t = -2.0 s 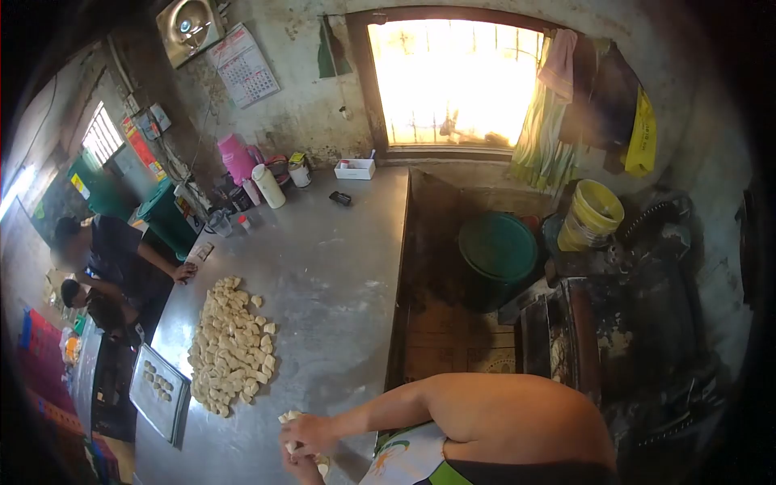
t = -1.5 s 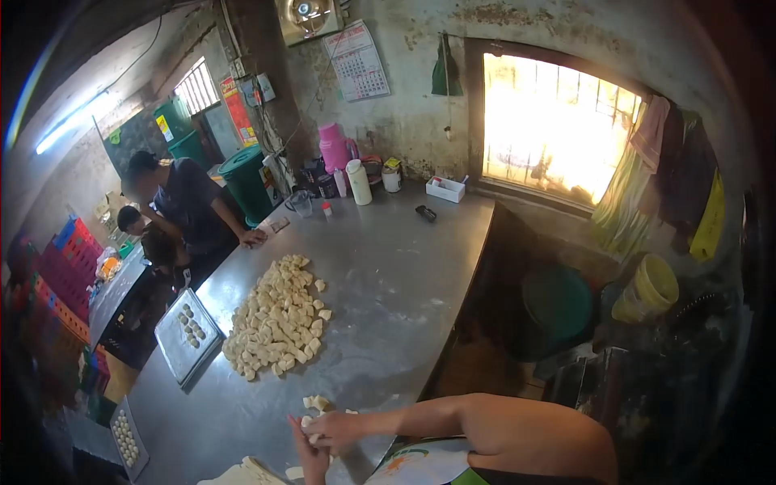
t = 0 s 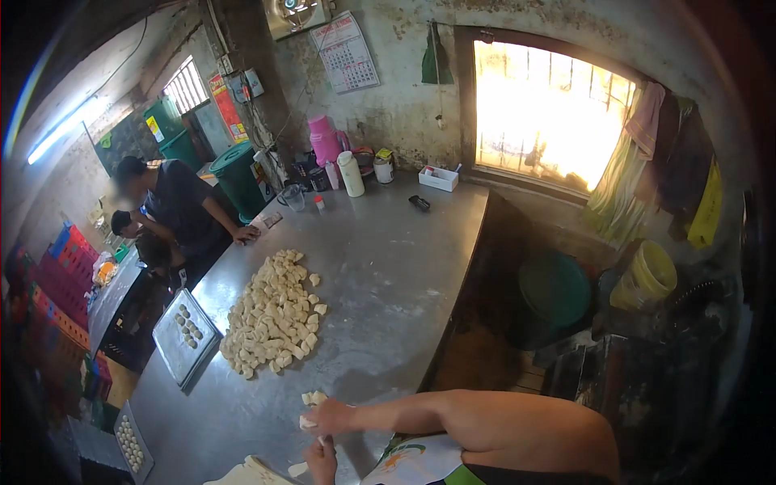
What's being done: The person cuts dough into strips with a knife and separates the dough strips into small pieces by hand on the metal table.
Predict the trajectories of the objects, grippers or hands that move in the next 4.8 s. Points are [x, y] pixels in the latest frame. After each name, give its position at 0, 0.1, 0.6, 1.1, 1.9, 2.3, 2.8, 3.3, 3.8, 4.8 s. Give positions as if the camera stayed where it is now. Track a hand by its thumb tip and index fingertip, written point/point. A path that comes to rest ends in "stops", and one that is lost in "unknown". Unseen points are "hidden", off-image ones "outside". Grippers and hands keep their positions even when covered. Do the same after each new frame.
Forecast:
small bunch of dough pieces: [313, 401] [313, 401] [313, 401] [313, 401] [313, 401] [313, 401] [313, 401] [313, 401] [313, 401] [315, 417]
dough strip: [321, 443] [322, 445] [315, 439] [309, 436] [335, 441] [304, 443] [317, 441] [310, 440] [311, 438] hidden
left hand: [325, 443]/[322, 436] [327, 445]/[324, 438] [325, 439]/[323, 433] [319, 436]/[314, 426] [333, 441]/[330, 434] [314, 439]/[301, 428] [313, 435]/[309, 430] [314, 436]/[309, 430] [320, 446]/[315, 431] [310, 435]/[299, 430]
right hand: [313, 432]/[312, 419] [318, 429]/[316, 415] [313, 433]/[312, 423] [309, 446]/[306, 433] [322, 426]/[319, 412] [308, 456]/[295, 440] [316, 447]/[308, 436] [315, 433]/[309, 421] [314, 424]/[311, 412] [329, 404]/[315, 385]

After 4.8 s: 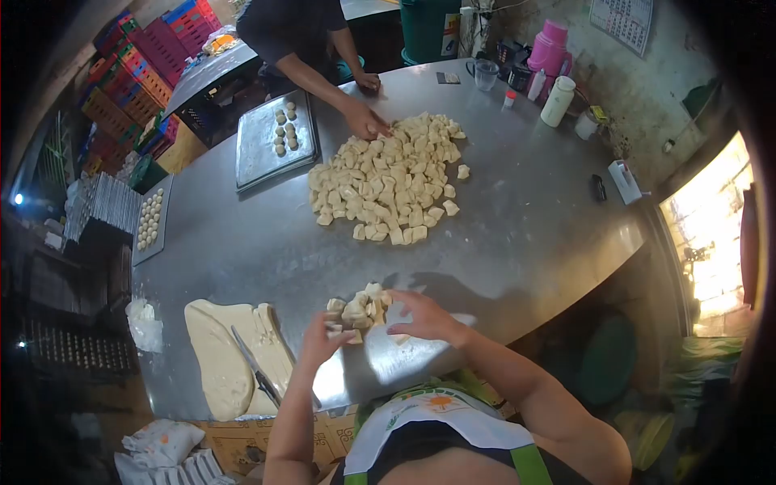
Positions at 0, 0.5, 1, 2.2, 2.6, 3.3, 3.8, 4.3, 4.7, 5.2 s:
small bunch of dough pieces: [361, 310] [375, 232] hidden hidden hidden hidden hidden hidden hidden hidden
dough strip: hidden hidden [273, 350] [401, 372] [310, 381] [300, 392] [313, 387] [308, 365] [311, 362] [304, 370]
left hand: [348, 336]/[340, 323] [378, 269]/[361, 231] [301, 347]/[313, 334] [367, 387]/[356, 380] [387, 388]/[385, 356] [371, 348]/[370, 334] [378, 351]/[377, 332] [380, 359]/[385, 341] [384, 340]/[384, 318] [370, 336]/[371, 321]
right hand: [395, 324]/[395, 292] [384, 251]/[392, 212] [303, 330]/[305, 324] [422, 327]/[426, 324] [348, 393]/[350, 384] [360, 365]/[358, 346] [377, 346]/[379, 331] [391, 318]/[392, 304] [377, 329]/[379, 311] [364, 349]/[363, 330]

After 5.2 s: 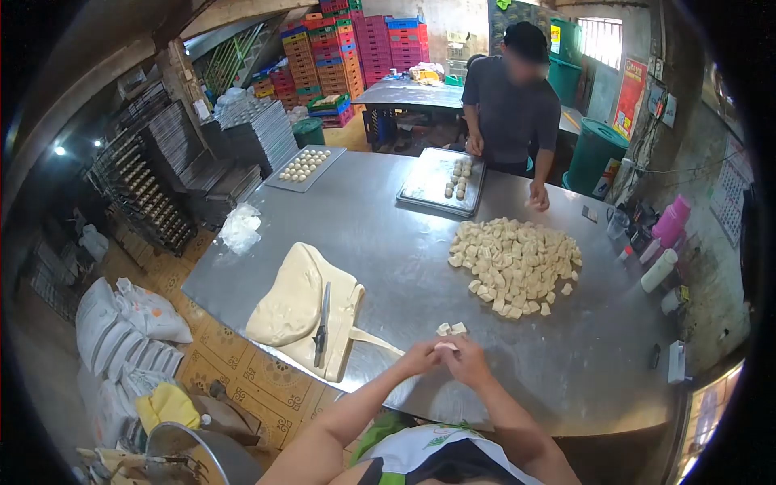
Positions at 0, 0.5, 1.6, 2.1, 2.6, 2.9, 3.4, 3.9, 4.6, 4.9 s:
dough strip: [381, 343] [379, 338] [437, 348] [439, 371] [437, 353] [441, 372] [434, 365] [433, 352] [440, 362] hidden
left hand: [444, 353]/[453, 344] [437, 349]/[445, 330] [440, 359]/[447, 348] [443, 365]/[447, 361] [433, 362]/[446, 352] [446, 362]/[454, 352] [436, 367]/[447, 356] [428, 356]/[438, 350] [436, 360]/[440, 354] [428, 349]/[429, 332]
right hand: [440, 355]/[447, 344] [427, 356]/[432, 342] [449, 345]/[461, 338] [450, 354]/[461, 349] [441, 352]/[450, 344] [453, 351]/[462, 343] [457, 350]/[466, 343] [437, 342]/[449, 340] [453, 345]/[462, 340] [461, 360]/[474, 335]

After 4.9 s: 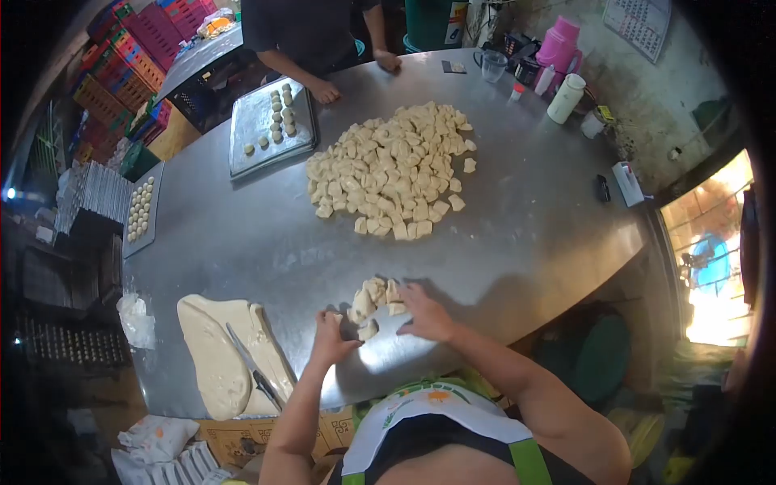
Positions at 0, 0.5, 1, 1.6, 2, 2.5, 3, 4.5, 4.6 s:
black-handled knife: [252, 367] [252, 367] [252, 367] [246, 355] [209, 366] stops
small bunch of dough pieces: [373, 304] [423, 144] hidden hidden hidden hidden hidden hidden hidden
dough strip: hidden hidden hidden [279, 356] [270, 382] [394, 371] [373, 401] [315, 367] [305, 367]
left hand: [358, 327]/[346, 310] [404, 222]/[389, 186] [341, 328]/[338, 320] [255, 395]/[234, 378] [275, 387]/[243, 366] [335, 389]/[326, 379] [323, 399]/[312, 376] [366, 349]/[371, 334] [365, 361]/[372, 347]
right hand: [397, 324]/[394, 290] [420, 163]/[443, 129] [354, 323]/[349, 303] [253, 318]/[258, 304] [295, 389]/[295, 376] [435, 330]/[446, 311] [399, 341]/[401, 340] [367, 326]/[364, 308] [368, 324]/[366, 308]

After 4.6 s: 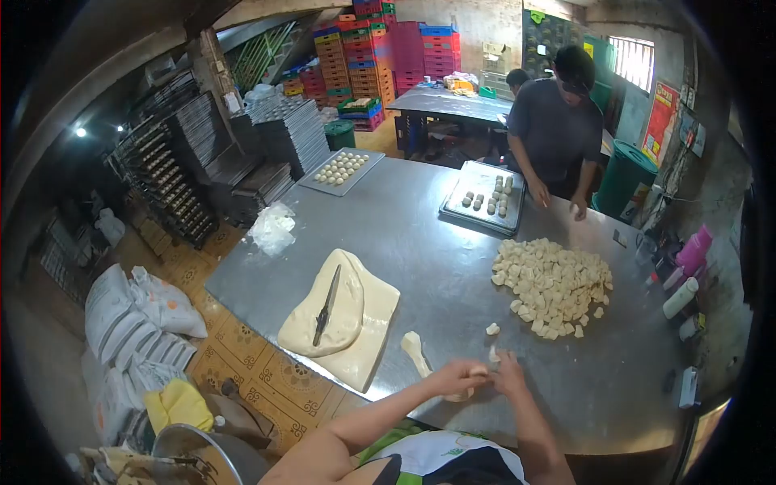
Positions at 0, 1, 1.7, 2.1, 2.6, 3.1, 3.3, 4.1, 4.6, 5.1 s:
dough strip: [421, 361] [428, 361] [421, 355] [428, 349] [431, 348] [424, 348] [422, 346] [476, 359] [462, 370] [467, 375]
left hand: [477, 382]/[488, 375] [476, 378]/[487, 361] [468, 378]/[473, 374] [476, 357]/[485, 344] [474, 362]/[481, 356] [464, 374]/[473, 369] [459, 355]/[471, 348] [472, 371]/[478, 361] [477, 360]/[487, 350] [475, 369]/[486, 360]
right hand: [488, 364]/[495, 353] [477, 374]/[488, 359] [475, 367]/[489, 357] [463, 370]/[471, 354] [471, 368]/[479, 356] [475, 364]/[488, 357] [455, 366]/[464, 352] [477, 366]/[481, 357] [466, 369]/[472, 358] [480, 365]/[490, 358]

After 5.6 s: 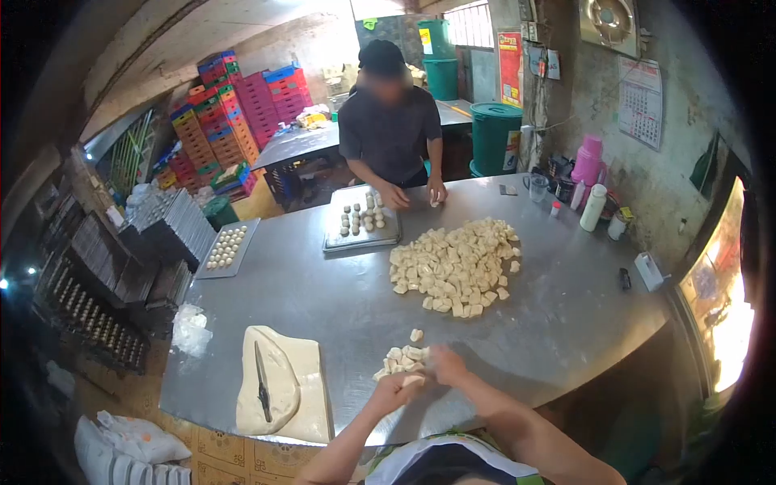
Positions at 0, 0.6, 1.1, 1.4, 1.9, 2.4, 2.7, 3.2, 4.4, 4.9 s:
black-handled knife: [262, 383] [262, 383] [262, 383] [262, 383] [262, 383] [262, 383] [262, 383] [262, 383] [263, 373] [332, 401]
small bunch of dough pieces: [404, 360] [404, 360] [404, 360] [404, 360] [404, 360] [404, 360] [406, 360] [431, 248] hidden hidden
left hand: [411, 386]/[418, 372] [416, 392]/[425, 381] [414, 391]/[422, 378] [406, 372]/[410, 360] [400, 386]/[409, 375] [416, 389]/[422, 381] [395, 378]/[382, 352] [416, 278]/[413, 252] [248, 409]/[245, 408] [302, 401]/[305, 389]
right hand: [420, 366]/[428, 358] [424, 365]/[433, 354] [418, 367]/[424, 361] [405, 375]/[411, 364] [413, 369]/[421, 364] [419, 365]/[428, 356] [429, 374]/[437, 343] [439, 267]/[446, 242] [266, 400]/[273, 391] [324, 429]/[334, 423]

